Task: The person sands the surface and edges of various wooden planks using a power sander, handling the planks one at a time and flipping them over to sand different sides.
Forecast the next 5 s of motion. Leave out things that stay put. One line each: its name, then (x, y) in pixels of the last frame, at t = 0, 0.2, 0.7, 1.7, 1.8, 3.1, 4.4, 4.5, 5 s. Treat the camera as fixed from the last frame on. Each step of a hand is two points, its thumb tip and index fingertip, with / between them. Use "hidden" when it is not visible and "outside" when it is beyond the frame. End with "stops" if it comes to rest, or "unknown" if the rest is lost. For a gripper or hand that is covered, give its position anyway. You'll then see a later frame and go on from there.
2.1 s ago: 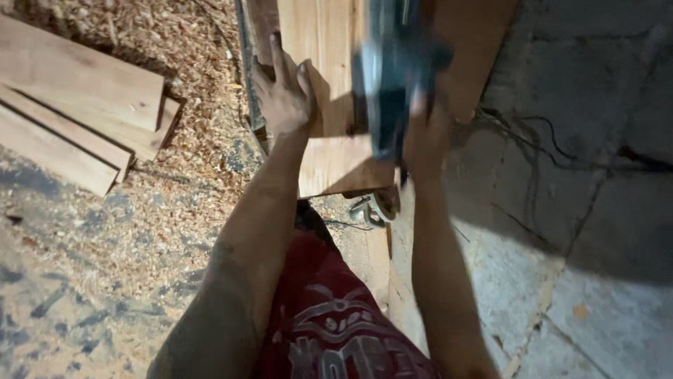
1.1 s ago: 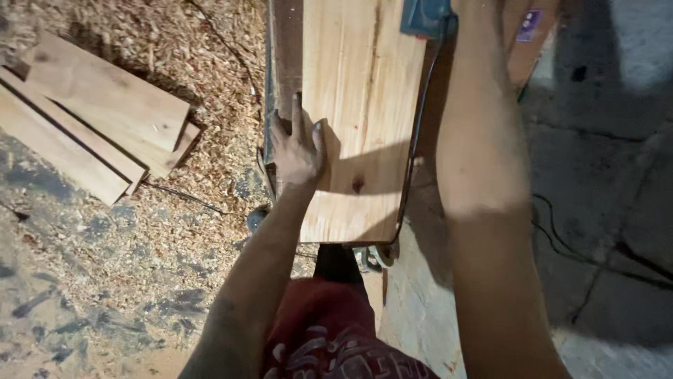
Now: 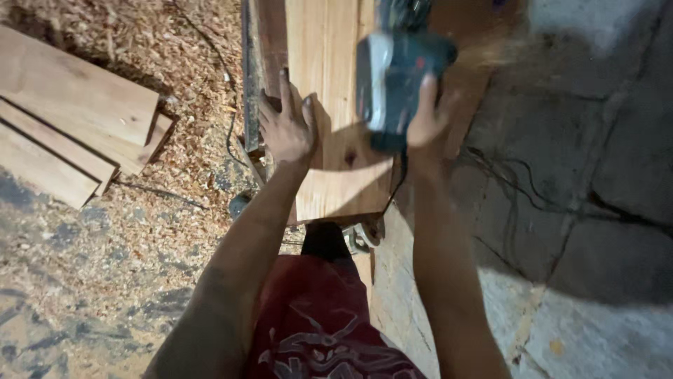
teal electric planer-style power sander: (402, 74) (402, 19) (395, 61) hidden hidden outside (372, 91) (384, 174) (391, 77)
left hand: (310, 93)/(281, 67) (309, 88)/(279, 61) (307, 86)/(279, 60) (308, 85)/(282, 59) (307, 84)/(280, 58) (299, 81)/(282, 55) (294, 78)/(282, 50) stops
right hand: (433, 77)/(437, 74) outside (430, 53)/(430, 45) unknown

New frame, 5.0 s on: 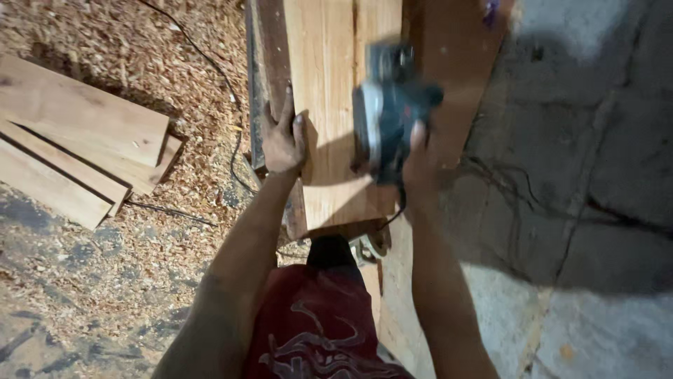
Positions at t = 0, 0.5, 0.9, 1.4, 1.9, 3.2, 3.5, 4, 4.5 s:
teal electric planer-style power sander: (391, 114) outside (395, 88) (435, 214) (433, 229) (409, 194) (403, 183) (364, 156) (366, 159)
pale wooden plank with a dark knot and streak: (339, 100) (339, 100) (339, 100) (296, 165) (331, 104) outside stops
left hand: (301, 114)/(288, 90) (284, 113)/(277, 90) (275, 107)/(256, 84) (336, 238)/(347, 207) (280, 141)/(273, 130) (97, 17)/(82, 26) (187, 220)/(177, 231) (186, 262)/(189, 270) (172, 242)/(171, 242)
right hand: (421, 133)/(415, 125) outside (431, 91)/(416, 90) (457, 257)/(452, 241) (466, 260)/(460, 250) (435, 189)/(413, 192) (424, 190)/(411, 194) (377, 183)/(374, 177) (379, 178)/(379, 169)

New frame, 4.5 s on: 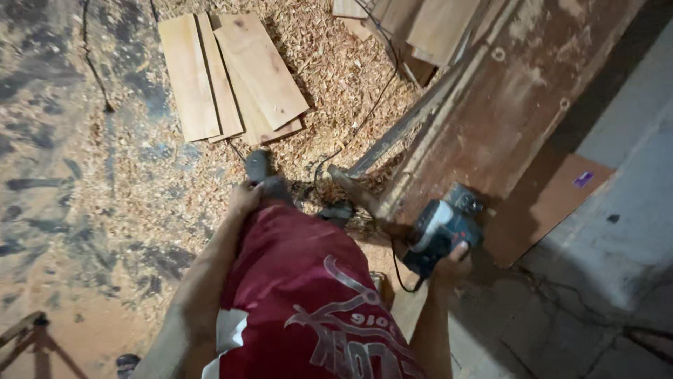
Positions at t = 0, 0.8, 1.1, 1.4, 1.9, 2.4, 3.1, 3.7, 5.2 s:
teal electric planer-style power sander: (442, 232) (455, 239) (455, 239) (455, 239) (455, 239) (455, 239) (455, 239) (455, 239) (413, 294)
wide pale wooden plank with small knots: (261, 69) (261, 69) (261, 69) (299, 133) (293, 141) (302, 131) (296, 133) (302, 144) (449, 205)
stacked pair of pale wooden planks: (249, 105) (249, 105) (249, 105) (274, 143) (274, 147) (284, 134) (307, 157) (324, 134) (490, 228)
left hand: (263, 182)/(255, 183) (231, 189)/(227, 196) (253, 174)/(248, 183) (275, 173)/(257, 180) (279, 177)/(268, 182) (295, 172)/(282, 172) (277, 176)/(289, 182) (281, 189)/(289, 188) (390, 221)/(388, 213)
right hand: (464, 242)/(460, 240) (343, 166)/(350, 160) (315, 150)/(324, 143) (318, 138)/(326, 133) (310, 167)/(316, 154) (323, 157)/(322, 158) (310, 169)/(323, 159) (320, 182)/(323, 176) (402, 309)/(411, 306)

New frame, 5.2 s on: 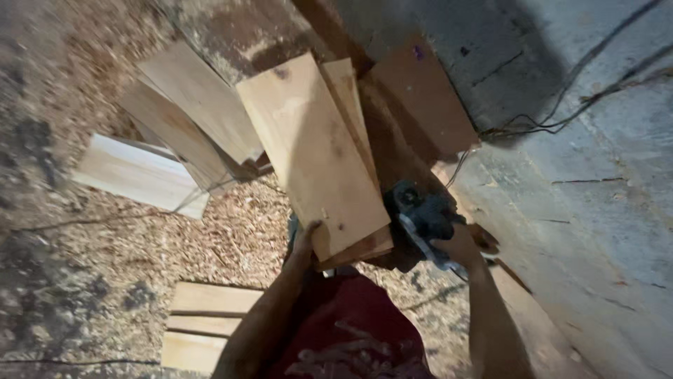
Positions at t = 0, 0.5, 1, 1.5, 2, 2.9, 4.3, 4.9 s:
teal electric planer-style power sander: (425, 221) (460, 335) outside (492, 355) (506, 303) (418, 256) (397, 264) (376, 237)
wide pale wooden plank with small knots: (312, 156) (346, 174) (343, 184) (338, 214) (332, 189) (301, 225) stops
stacked pair of pale wooden planks: (350, 121) (385, 151) (361, 299) (389, 301) (398, 260) hidden hidden hidden
left hand: (319, 221)/(319, 216) (315, 129)/(290, 119) (314, 239)/(306, 224) (340, 273)/(341, 262) (312, 179)/(286, 182) (457, 306)/(420, 265) (428, 319)/(402, 281) (390, 313)/(387, 303)
right hand: (431, 245)/(437, 230) (462, 348)/(467, 351) outside (498, 364)/(502, 358) (519, 311)/(523, 304) (460, 261)/(444, 253) (392, 334)/(381, 320) (377, 282)/(368, 265)

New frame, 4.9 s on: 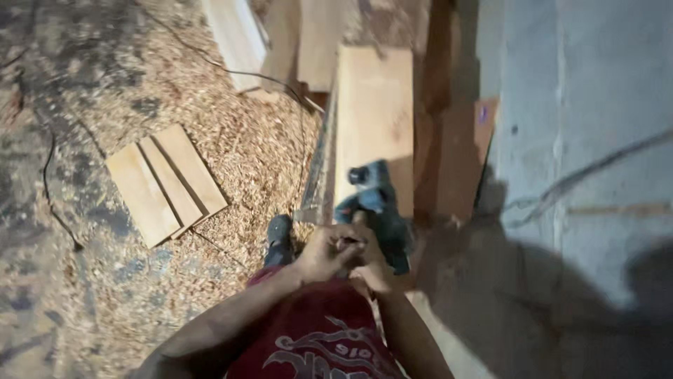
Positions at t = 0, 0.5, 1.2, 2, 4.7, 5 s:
teal electric planer-style power sander: (373, 208) (368, 183) (379, 194) (395, 256) (407, 257) (408, 214)
left hand: (362, 249)/(363, 242) (316, 231)/(316, 226) (354, 284)/(370, 263) (373, 219)/(370, 226) (339, 165)/(323, 155) (338, 165)/(323, 155)
right hand: (352, 236)/(355, 220) (364, 187)/(369, 180) (399, 188)/(387, 189) (412, 267)/(409, 260) (424, 279)/(428, 275) (428, 233)/(429, 228)

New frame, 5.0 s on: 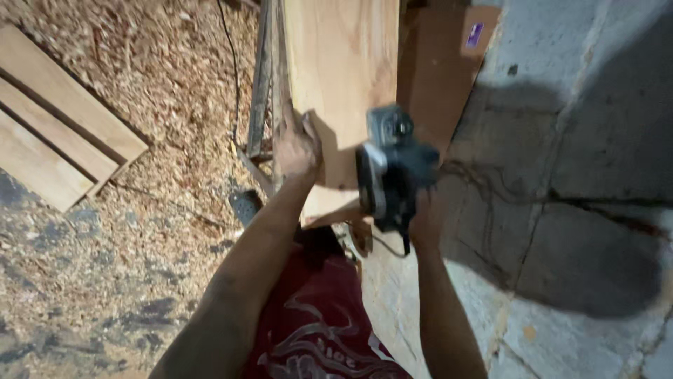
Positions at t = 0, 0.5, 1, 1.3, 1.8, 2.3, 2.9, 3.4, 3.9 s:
teal electric planer-style power sander: (394, 168) outside (448, 148) (457, 191) (451, 196) (429, 216) (370, 195) (370, 133) (353, 94)
wide pale wooden plank with small knots: (342, 84) (342, 84) (342, 84) (345, 80) (228, 81) (329, 79) (313, 91) stops
left hand: (308, 115)/(283, 97) (290, 101)/(262, 83) (352, 116)/(385, 79) (361, 91)/(391, 87) (245, 35)/(205, 29) (267, 26)/(261, 59) (296, 74)/(260, 53) (292, 66)/(268, 47) (288, 68)/(264, 47)
right hand: (417, 193)/(418, 184) outside (468, 161)/(461, 166) (473, 212)/(465, 213) (465, 214)/(458, 212) (451, 235)/(441, 226) (393, 217)/(390, 214) (391, 146)/(390, 141) (379, 105)/(390, 104)

